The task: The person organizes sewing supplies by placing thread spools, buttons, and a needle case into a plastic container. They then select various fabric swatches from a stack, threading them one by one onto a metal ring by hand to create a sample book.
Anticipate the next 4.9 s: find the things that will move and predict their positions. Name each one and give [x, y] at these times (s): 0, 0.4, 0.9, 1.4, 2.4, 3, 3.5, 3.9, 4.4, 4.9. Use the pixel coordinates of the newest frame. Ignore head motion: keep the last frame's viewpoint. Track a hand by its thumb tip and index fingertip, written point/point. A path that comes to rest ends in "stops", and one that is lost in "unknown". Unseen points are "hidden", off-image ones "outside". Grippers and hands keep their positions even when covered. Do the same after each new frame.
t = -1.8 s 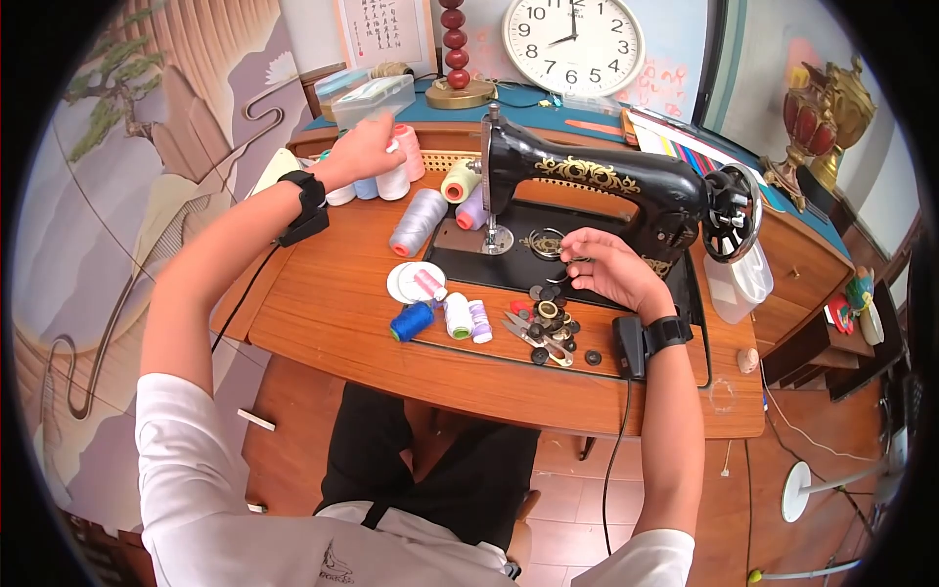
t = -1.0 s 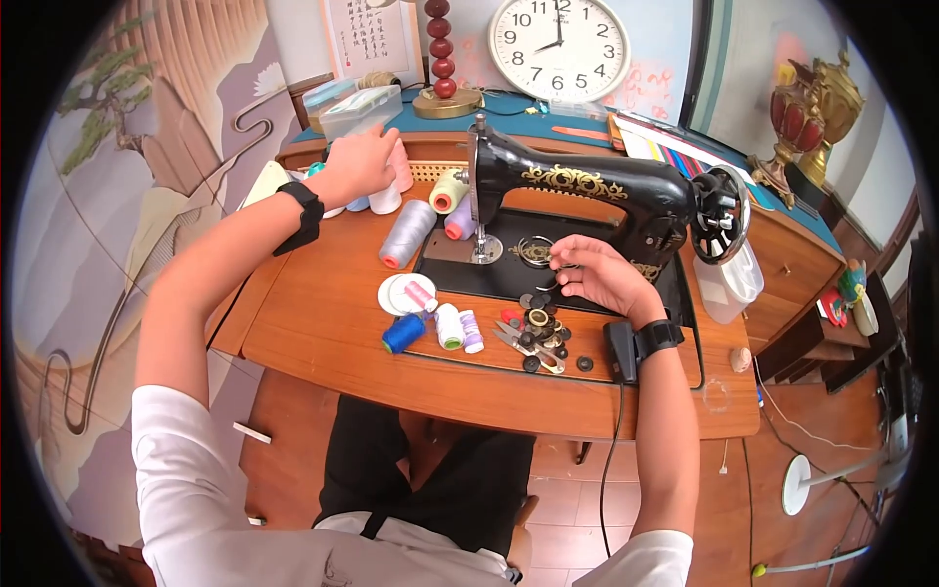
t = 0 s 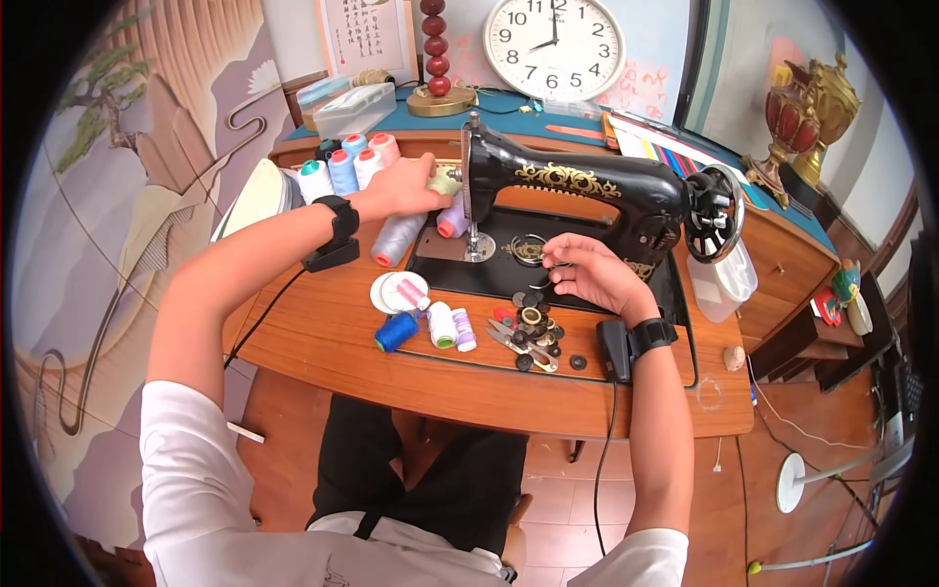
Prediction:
pale yellow thread cone: [443, 181] [426, 169] [421, 164] [420, 168] [419, 157] stops
grey thread cone: [396, 239] [396, 239] [396, 239] [396, 239] [391, 224] [405, 181] stops
lavender thread cone: [453, 219] [453, 219] [453, 219] [453, 219] [453, 219] [453, 219] [453, 219] [453, 219] [454, 217] [447, 192]
left hand: [448, 202]/[428, 175] [428, 161]/[413, 143] [421, 151]/[409, 135] [420, 150]/[409, 132] [391, 248]/[368, 214] [399, 171]/[388, 153] [413, 165]/[396, 144] [408, 169]/[397, 147] [451, 226]/[431, 211] [446, 198]/[428, 180]

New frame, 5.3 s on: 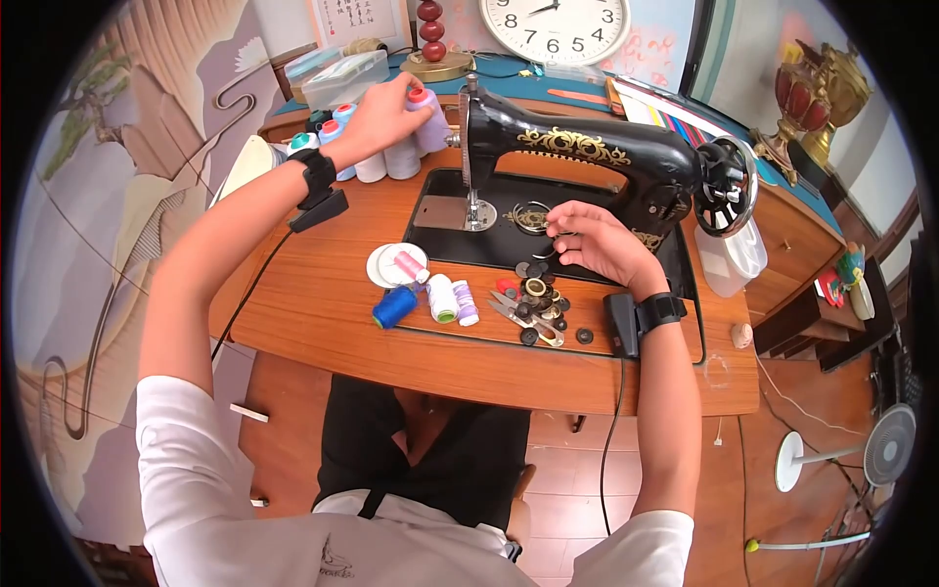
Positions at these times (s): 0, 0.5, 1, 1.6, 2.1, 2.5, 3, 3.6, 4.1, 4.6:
lavender thread cone: [430, 122] [443, 136] [443, 135] [439, 127] stops
clear rectangular plastic box with hinged lid: [345, 78] [345, 78] [345, 78] [352, 74] [316, 61] [346, 221] [275, 249] [275, 196] [313, 205] [334, 205]
left hand: [431, 108]/[416, 90] [445, 118]/[431, 103] [431, 101]/[435, 90] [361, 82]/[337, 56] [286, 68]/[279, 64] [298, 240]/[303, 205] [273, 264]/[272, 223] [284, 200]/[278, 150] [299, 228]/[316, 161] [303, 241]/[316, 167]
right hand: [560, 220]/[552, 219] [560, 219]/[552, 218] [560, 219]/[552, 219] [568, 219]/[570, 224] [557, 231]/[558, 235] [402, 232]/[389, 144] [286, 260]/[266, 217] [289, 200]/[282, 170] [315, 208]/[312, 182] [349, 163]/[348, 141]

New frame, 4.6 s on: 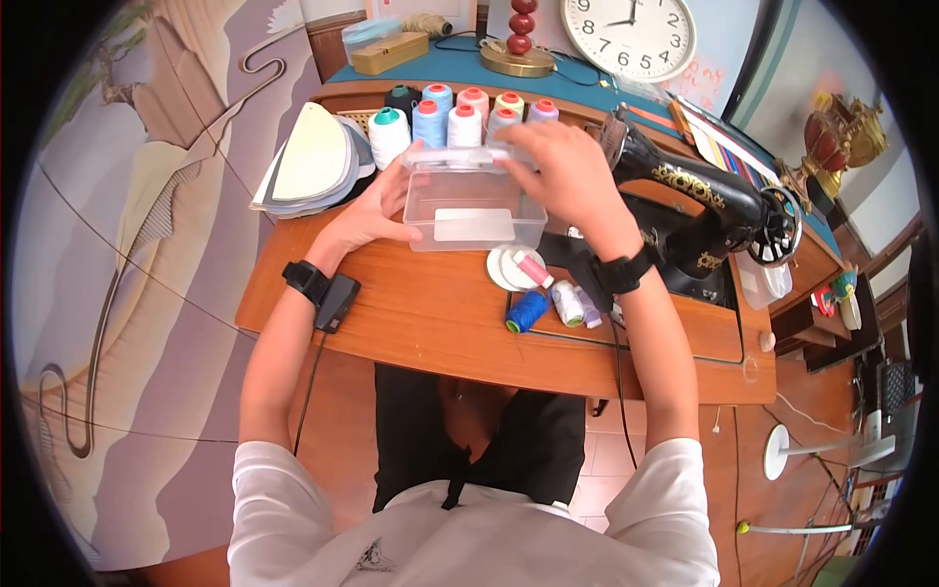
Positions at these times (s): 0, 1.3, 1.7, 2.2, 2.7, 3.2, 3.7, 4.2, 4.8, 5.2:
clear rectangular plastic box with hinged lid: [472, 203] [442, 218] stops
round white needle case: [522, 266] [529, 267] [518, 238] [482, 237] [481, 225] [470, 237] [470, 237] [470, 237] hidden hidden
round green needle case: [500, 267] [500, 267] [500, 267] [500, 267] [500, 267] [500, 267] [520, 275] [520, 202] [466, 235] [461, 243]
left hand: [421, 235]/[422, 150] [383, 163]/[391, 169] stops
right hand: [504, 162]/[502, 138] [538, 274]/[547, 249] [537, 231]/[541, 224] [495, 225]/[483, 218] [509, 218]/[494, 215] [535, 209]/[523, 209] [531, 289]/[544, 255] [533, 204]/[540, 187] [500, 224]/[478, 227] [536, 228]/[519, 211]

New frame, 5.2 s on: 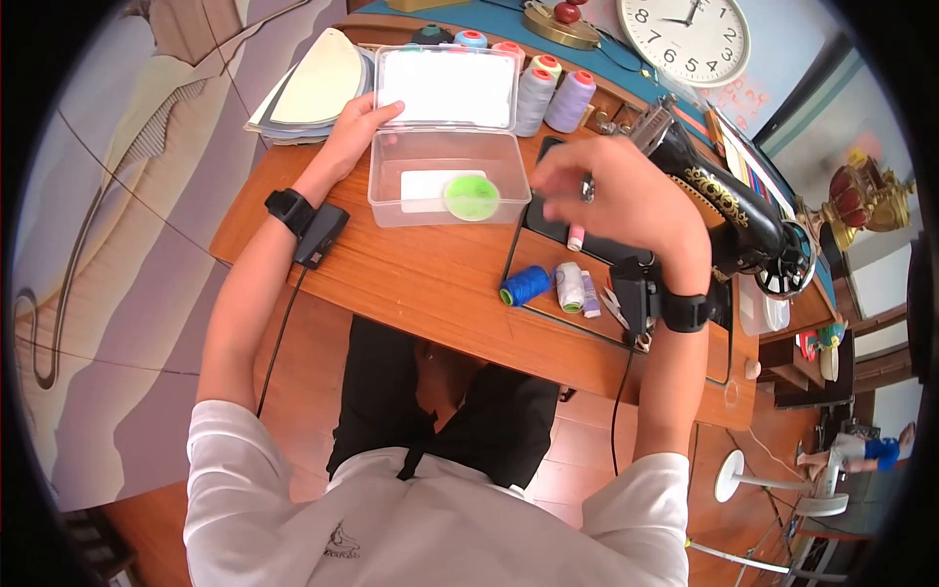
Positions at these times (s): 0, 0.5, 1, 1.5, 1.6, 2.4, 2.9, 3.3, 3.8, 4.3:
blue thread spool: [524, 285] [503, 258] [500, 168] [495, 159] [495, 159] [495, 159] [495, 161] [494, 163] [469, 162] [453, 161]
small pink thread spool: [575, 238] [575, 238] [575, 238] [575, 238] [579, 237] [474, 198] [406, 179] stops
right hand: [556, 198]/[541, 176] [507, 275]/[507, 241] [508, 170]/[501, 142] [590, 226]/[592, 195] [584, 237]/[585, 209] [496, 183]/[498, 175] [470, 180]/[460, 169] [505, 167]/[499, 159] [482, 188]/[481, 174] [574, 200]/[580, 166]

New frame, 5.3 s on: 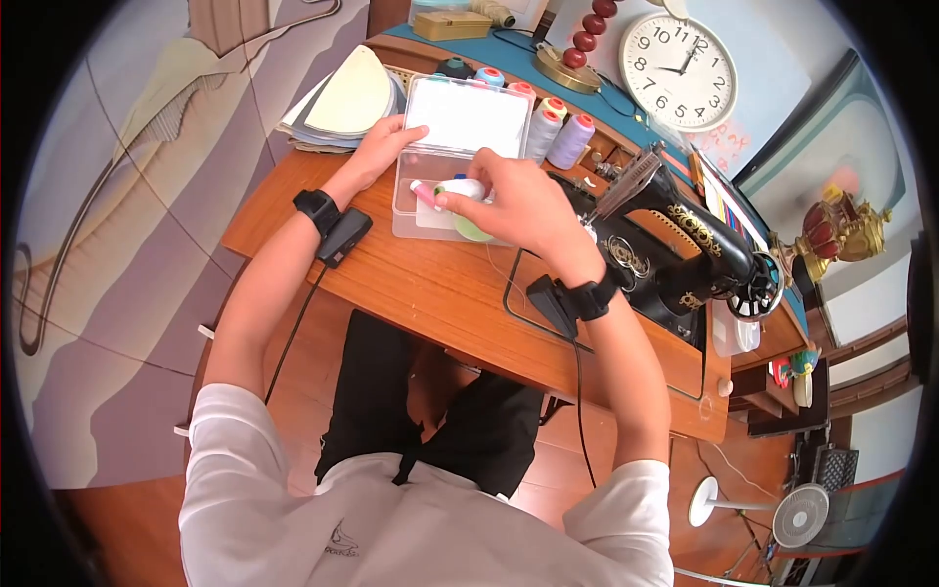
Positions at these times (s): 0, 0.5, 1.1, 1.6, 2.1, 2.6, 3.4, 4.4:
small white thread spool: [459, 189] [419, 214] [419, 214] [419, 214] [419, 214] [419, 214] [419, 214] hidden
small purple thread spool: [576, 312] [576, 312] [525, 231] [414, 188] [414, 188] [414, 188] [414, 188] hidden
left hand: [427, 126]/[430, 134] [427, 126]/[428, 135] [428, 127]/[432, 133] [428, 126]/[433, 132] [428, 125]/[431, 134] [427, 124]/[432, 130] [384, 90]/[423, 119] [429, 137]/[431, 154]
right hand: [447, 197]/[487, 185] [562, 261]/[572, 243] [515, 256]/[531, 223] [463, 208]/[476, 202] [472, 195]/[466, 193] [455, 143]/[439, 123] [554, 188]/[551, 174] [494, 233]/[470, 205]

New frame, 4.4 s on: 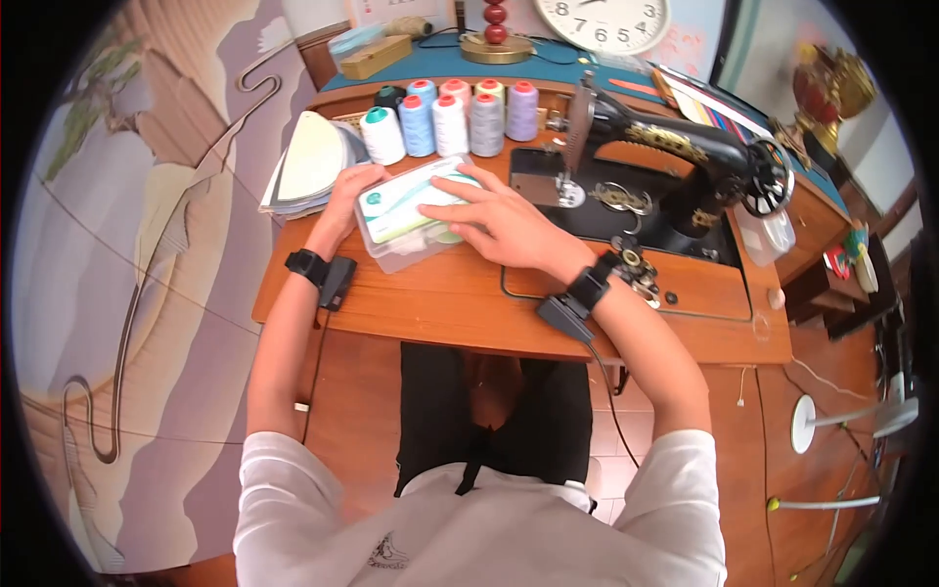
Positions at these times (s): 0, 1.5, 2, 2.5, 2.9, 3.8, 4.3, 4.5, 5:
clear rectangular plastic box with hinged lid: [420, 214] [404, 37] [408, 44] [418, 51] stops
oval translucent plastic container: [766, 236] [766, 236] [766, 236] [766, 236] [766, 236] [761, 236] [794, 204] [839, 179] [581, 88]
left hand: [380, 167]/[390, 181] [397, 43]/[389, 17] [427, 44]/[404, 44] [427, 43]/[401, 23] [500, 118]/[502, 133] [495, 148]/[500, 162] [494, 150]/[501, 162] [492, 150]/[500, 161] [469, 139]/[485, 157]
right hand: [459, 228]/[424, 212] [499, 190]/[514, 172] [500, 196]/[503, 183] [505, 197]/[503, 198] [512, 164]/[510, 170] [755, 236]/[780, 210] [792, 207]/[814, 198] [836, 180]/[859, 176] [623, 120]/[619, 59]

